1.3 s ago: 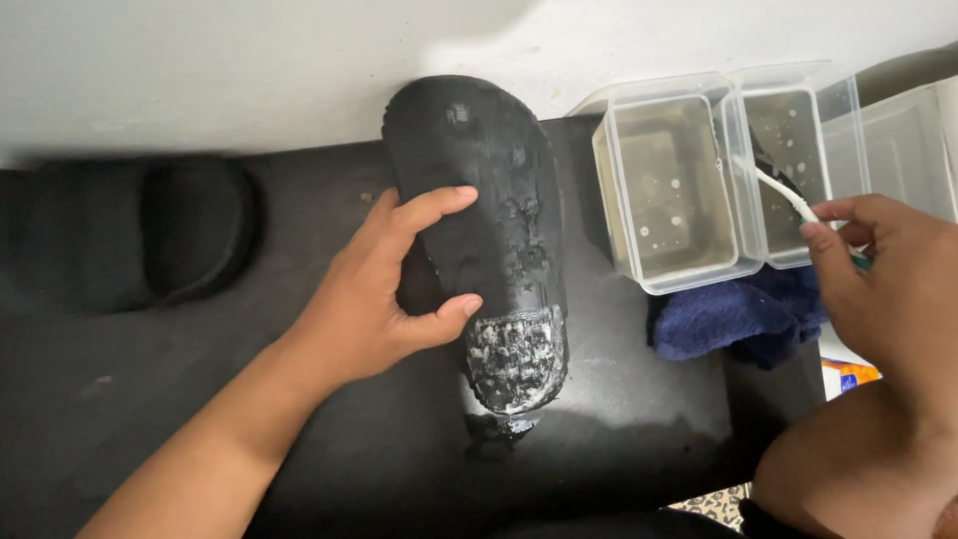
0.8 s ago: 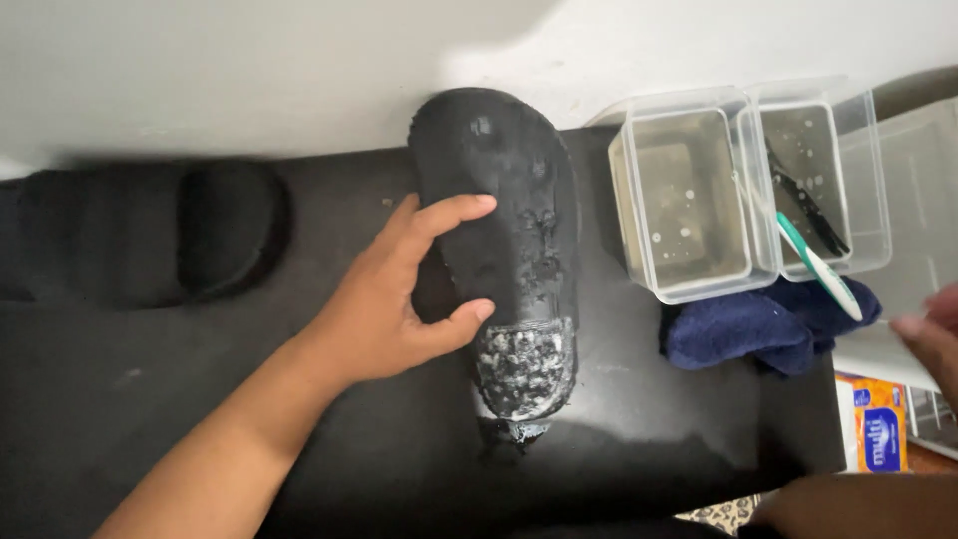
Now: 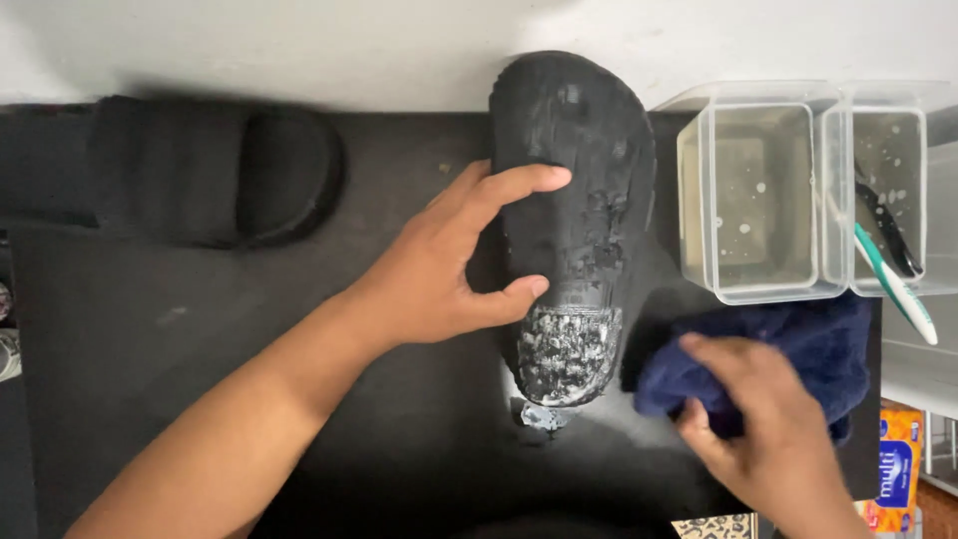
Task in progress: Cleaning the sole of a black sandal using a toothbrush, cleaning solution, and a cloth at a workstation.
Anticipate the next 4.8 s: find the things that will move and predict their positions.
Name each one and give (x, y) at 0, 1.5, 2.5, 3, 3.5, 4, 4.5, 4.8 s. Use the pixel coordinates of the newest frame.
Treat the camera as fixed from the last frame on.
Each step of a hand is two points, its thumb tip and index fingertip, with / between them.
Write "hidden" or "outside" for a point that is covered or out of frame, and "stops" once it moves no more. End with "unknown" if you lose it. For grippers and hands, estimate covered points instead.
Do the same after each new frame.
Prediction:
dark blue cloth: (763, 359) (604, 367) (629, 373) (651, 386) (658, 389) (658, 386) (641, 380) (617, 369)
right hand: (696, 409)/(694, 350) (576, 398)/(548, 358) (565, 417)/(547, 388) (627, 419)/(614, 391) (627, 422)/(604, 394) (616, 434)/(601, 407) (604, 411)/(582, 374) (564, 384)/(558, 354)

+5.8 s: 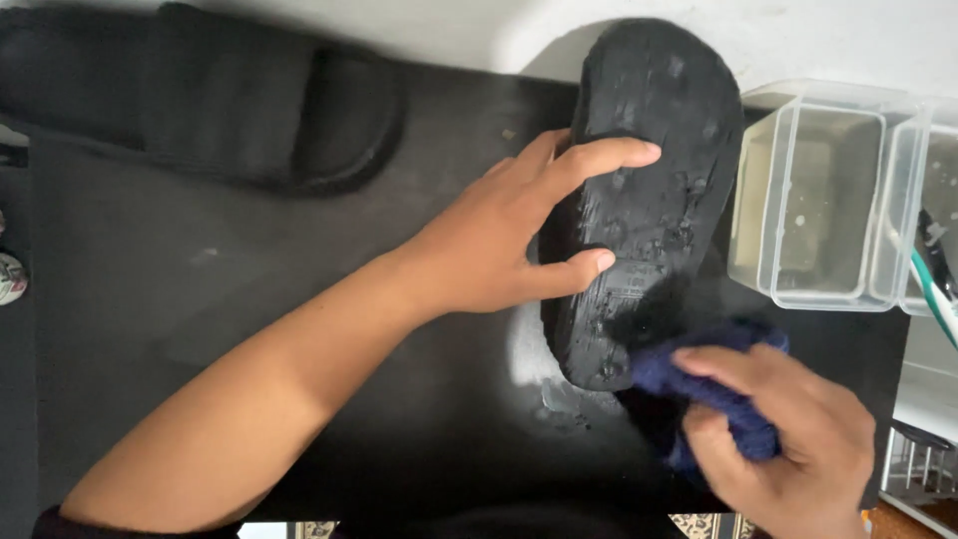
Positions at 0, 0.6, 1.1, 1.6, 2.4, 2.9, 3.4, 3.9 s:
black slide sandal: (641, 205) (657, 205) (650, 205) (649, 207) (652, 216) (649, 209) (642, 221) (617, 237)
dark blue cloth: (711, 386) (773, 354) (736, 351) (721, 359) (728, 387) (765, 381) (953, 366) (953, 366)
left hand: (598, 263)/(646, 159) (605, 263)/(648, 155) (604, 267)/(646, 157) (603, 268)/(645, 159) (612, 266)/(653, 158) (612, 262)/(591, 72) (611, 264)/(547, 43) (601, 260)/(560, 90)
right hand: (690, 396)/(666, 369) (650, 375)/(633, 335) (620, 379)/(594, 334) (650, 380)/(609, 351) (600, 435)/(582, 394) (668, 445)/(704, 381) (809, 378)/(852, 372) (639, 389)/(699, 319)

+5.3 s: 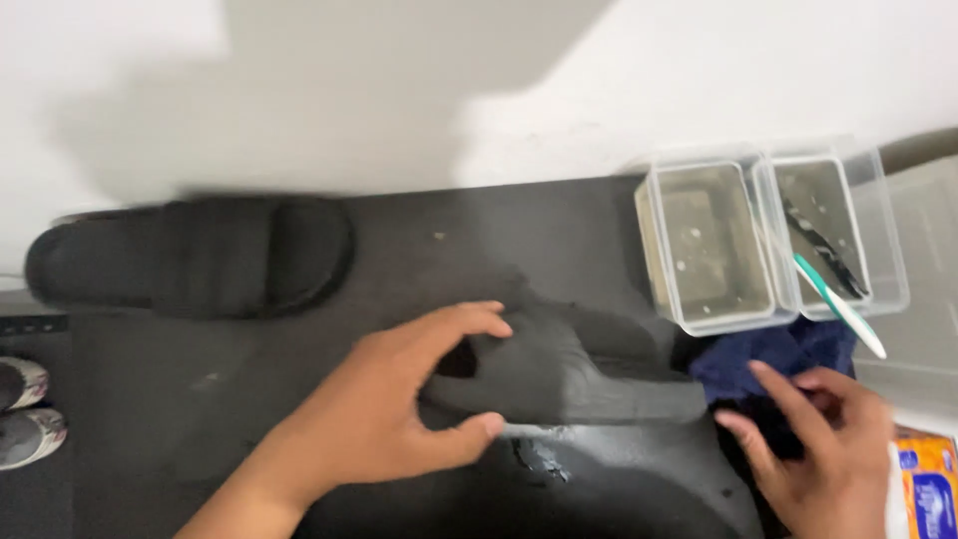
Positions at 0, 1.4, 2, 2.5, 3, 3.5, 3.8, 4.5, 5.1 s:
black slide sandal: (554, 374) (551, 370) (546, 362) (548, 368) (564, 386) (574, 379) (575, 377) (572, 381) (562, 367)
white and green toothbrush: (820, 287) (820, 287) (844, 234) (843, 241) (841, 250) (786, 183) (829, 264) (791, 218) (803, 234)
left hand: (494, 426)/(505, 336) (486, 410)/(519, 326) (487, 410)/(520, 336) (500, 417)/(525, 343) (501, 434)/(537, 359) (545, 407)/(556, 341) (544, 401)/(526, 305) (543, 400)/(534, 313) (536, 389)/(509, 316)
right hand: (725, 414)/(763, 368) (835, 312)/(842, 301) (867, 239)/(872, 239) unknown

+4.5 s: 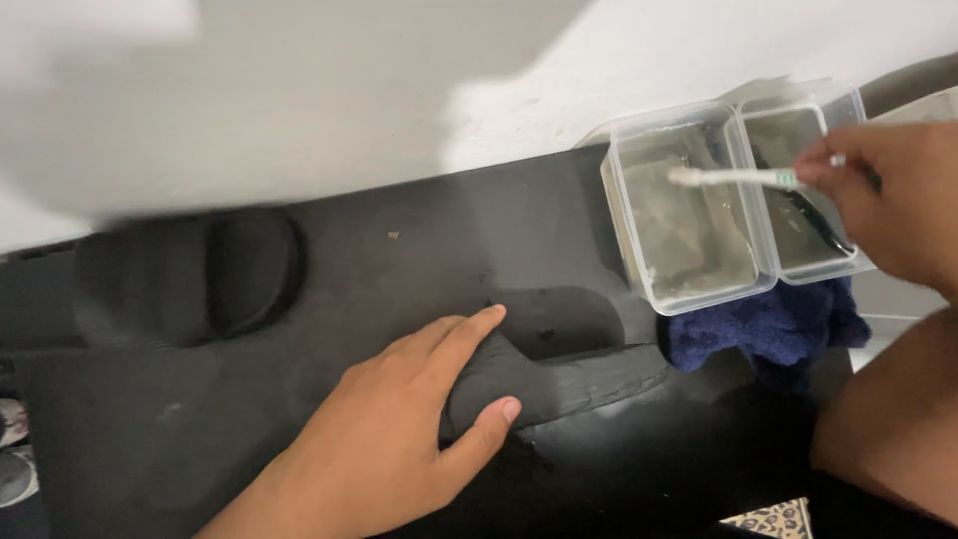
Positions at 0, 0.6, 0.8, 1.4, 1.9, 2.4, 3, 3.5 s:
black slide sandal: (539, 383) (529, 368) (538, 398) (537, 397) (512, 425) stops
white and green toothbrush: (771, 177) (785, 194) (731, 161) (827, 195) (808, 215) (758, 322) (673, 400) (670, 420)
left hand: (507, 408)/(496, 311) (499, 397)/(471, 316) (521, 429)/(509, 336) (517, 422)/(505, 332) (500, 463)/(472, 384) (529, 488)/(478, 364) (524, 467)/(470, 358) (525, 468)/(471, 358)
right hand: (807, 163)/(802, 170) (800, 186)/(824, 200) (750, 154)/(776, 153) (870, 204)/(874, 201) (849, 217)/(845, 227) (787, 346)/(790, 353) (698, 425)/(672, 440) (686, 443)/(674, 442)

